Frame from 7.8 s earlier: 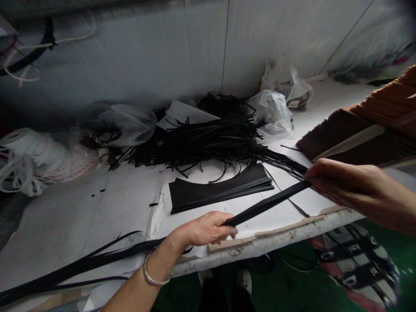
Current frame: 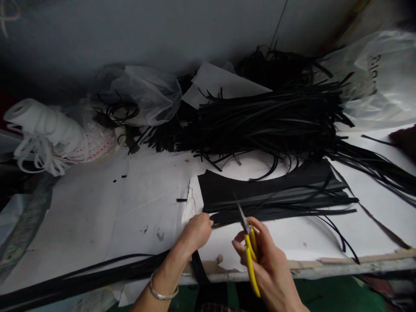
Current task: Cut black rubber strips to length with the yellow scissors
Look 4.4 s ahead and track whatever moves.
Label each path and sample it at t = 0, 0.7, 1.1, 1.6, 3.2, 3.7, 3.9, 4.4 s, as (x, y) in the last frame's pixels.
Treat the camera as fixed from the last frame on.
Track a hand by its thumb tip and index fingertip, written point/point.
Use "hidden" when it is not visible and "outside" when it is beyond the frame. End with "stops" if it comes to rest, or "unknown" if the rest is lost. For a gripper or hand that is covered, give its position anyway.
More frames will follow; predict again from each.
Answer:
yellow-handled scissors: (250, 247) (215, 226) (216, 224) (218, 224) hidden (228, 258) (247, 276) (367, 294)
bundle of long black rubber strips: (207, 222) (198, 233) (198, 231) (199, 239) (198, 232) (185, 249) (202, 235) (231, 264)
left hand: (210, 222)/(211, 228) (209, 231)/(218, 230) (210, 231)/(217, 232) (213, 236)/(214, 238) (212, 235)/(208, 240) (211, 232)/(206, 238) (210, 237)/(203, 244) (250, 274)/(236, 286)
right hand: (239, 243)/(241, 219) (223, 236)/(210, 216) (223, 232)/(211, 212) (221, 230)/(215, 211) unknown

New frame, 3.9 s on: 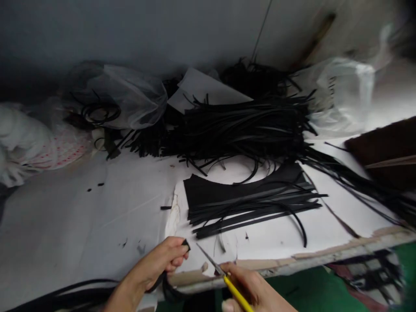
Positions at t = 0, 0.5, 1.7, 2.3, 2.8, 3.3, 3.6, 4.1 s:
yellow-handled scissors: (229, 283) (314, 279) (348, 210) stops
bundle of long black rubber strips: (184, 246) (211, 275) outside outside outside (177, 309) (165, 301) outside
bunch of short black rubber strips: (255, 212) (255, 212) (263, 222) (268, 231) outside (242, 114) hidden hidden
left hand: (192, 247)/(185, 255) (228, 284)/(216, 297) outside outside unknown
right hand: (223, 306)/(220, 287) outside/(317, 265) (257, 228)/(249, 223) (263, 234)/(254, 234) outside (228, 107)/(222, 92) (185, 222)/(190, 220) outside

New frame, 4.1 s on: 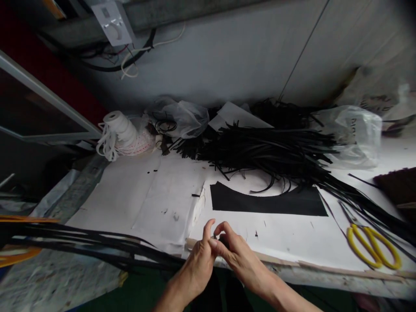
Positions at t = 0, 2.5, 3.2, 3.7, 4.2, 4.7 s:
bundle of long black rubber strips: (214, 240) outside (250, 243) (239, 216) (261, 208) (281, 213)
left hand: (217, 244)/(212, 222) outside unknown

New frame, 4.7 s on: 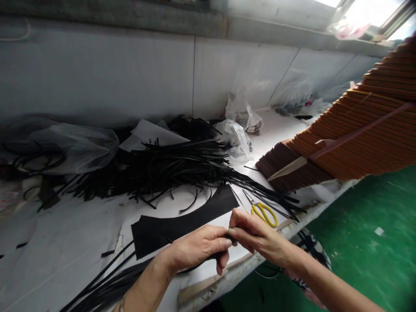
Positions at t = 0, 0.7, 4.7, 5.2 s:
bundle of long black rubber strips: (150, 270) (149, 276) (203, 226) (165, 240)
right hand: (230, 231)/(238, 236) (233, 238)/(230, 237) (238, 202)/(242, 202) (236, 202)/(241, 204)

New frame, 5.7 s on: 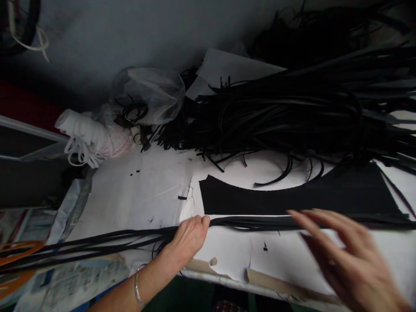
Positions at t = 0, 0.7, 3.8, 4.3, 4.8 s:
yellow-handled scissors: hidden hidden (199, 281) (191, 266) (191, 260)
bundle of long black rubber strips: (212, 222) (203, 223) (189, 226) (185, 225) (185, 222)
left hand: (198, 226)/(204, 227) (195, 225)/(200, 225) (188, 229)/(187, 233) (185, 228)/(184, 232) (186, 225)/(185, 229)

